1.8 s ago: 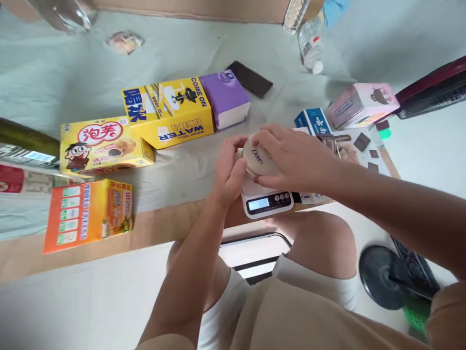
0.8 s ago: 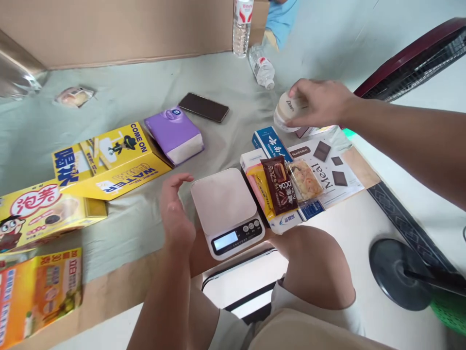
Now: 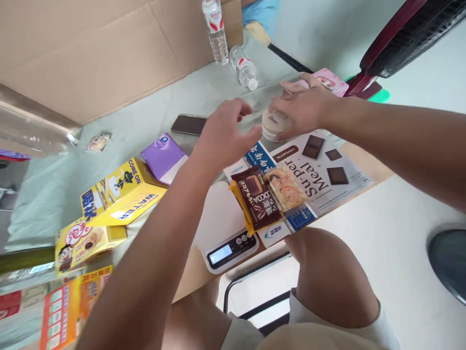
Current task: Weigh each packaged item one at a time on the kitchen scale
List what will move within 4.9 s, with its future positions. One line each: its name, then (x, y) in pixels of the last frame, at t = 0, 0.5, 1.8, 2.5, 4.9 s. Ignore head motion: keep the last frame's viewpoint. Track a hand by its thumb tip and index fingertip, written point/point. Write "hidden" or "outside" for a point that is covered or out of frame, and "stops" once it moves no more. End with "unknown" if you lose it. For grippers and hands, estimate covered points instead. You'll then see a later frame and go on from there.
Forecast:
round white Dove jar: (277, 122) (279, 117) hidden (214, 178) (214, 178)
purple tissue pack: (165, 157) (165, 157) (171, 164) (186, 218) hidden
pink cartoon box: (324, 86) (315, 93) hidden (211, 189) (211, 189)
left hand: (260, 134)/(251, 118) (278, 136)/(272, 114) (155, 199)/(179, 187) (166, 203)/(169, 208) (299, 142)/(269, 195)
right hand: (275, 143)/(273, 118) (327, 101)/(312, 91) (186, 179)/(156, 156) (215, 237)/(176, 202) unknown

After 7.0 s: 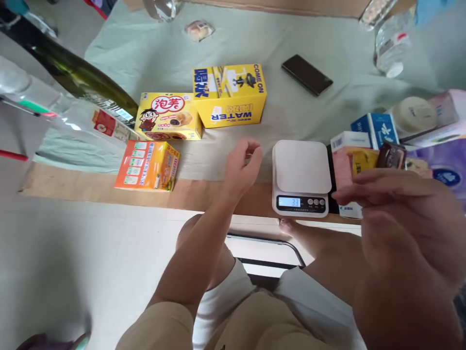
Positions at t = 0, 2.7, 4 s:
yellow COME ON WATER box: (229, 94) (317, 148) (317, 148)
left hand: (259, 149)/(259, 152) (327, 199)/(287, 165) (278, 162)/(275, 171)
right hand: (351, 199)/(345, 181) (291, 101)/(292, 103) (358, 72)/(329, 90)

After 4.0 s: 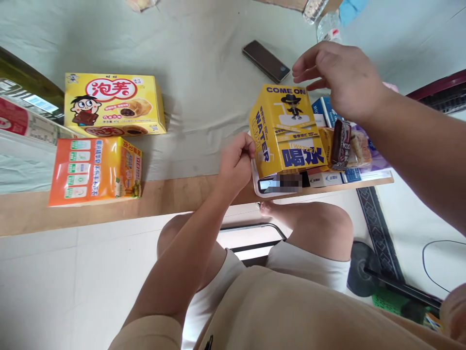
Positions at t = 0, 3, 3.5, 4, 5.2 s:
yellow COME ON WATER box: (288, 129) (432, 134) (422, 143) (422, 143) hidden
orange package: (96, 170) (96, 170) (96, 170) (96, 170) (134, 170)
right hand: (314, 55)/(292, 73) (404, 155)/(438, 148) (449, 186)/(453, 172) (418, 248)/(417, 235) (136, 212)/(110, 160)

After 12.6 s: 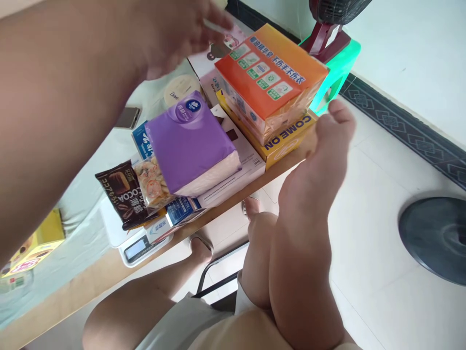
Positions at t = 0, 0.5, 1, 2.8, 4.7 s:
yellow cream puff box: (36, 245) (36, 245) (36, 245) (39, 252) (110, 224)

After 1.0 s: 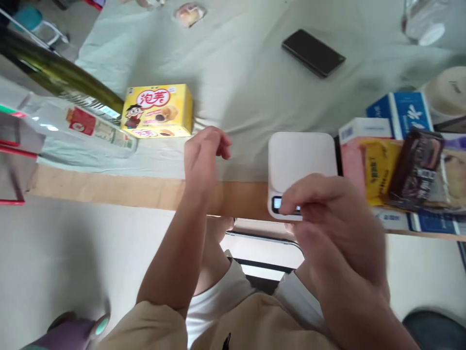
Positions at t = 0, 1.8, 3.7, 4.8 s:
yellow cream puff box: (157, 110) (195, 124) (312, 157) (300, 163)
left hand: (215, 131)/(230, 145) (148, 120)/(158, 121) (266, 110)/(258, 115) unknown

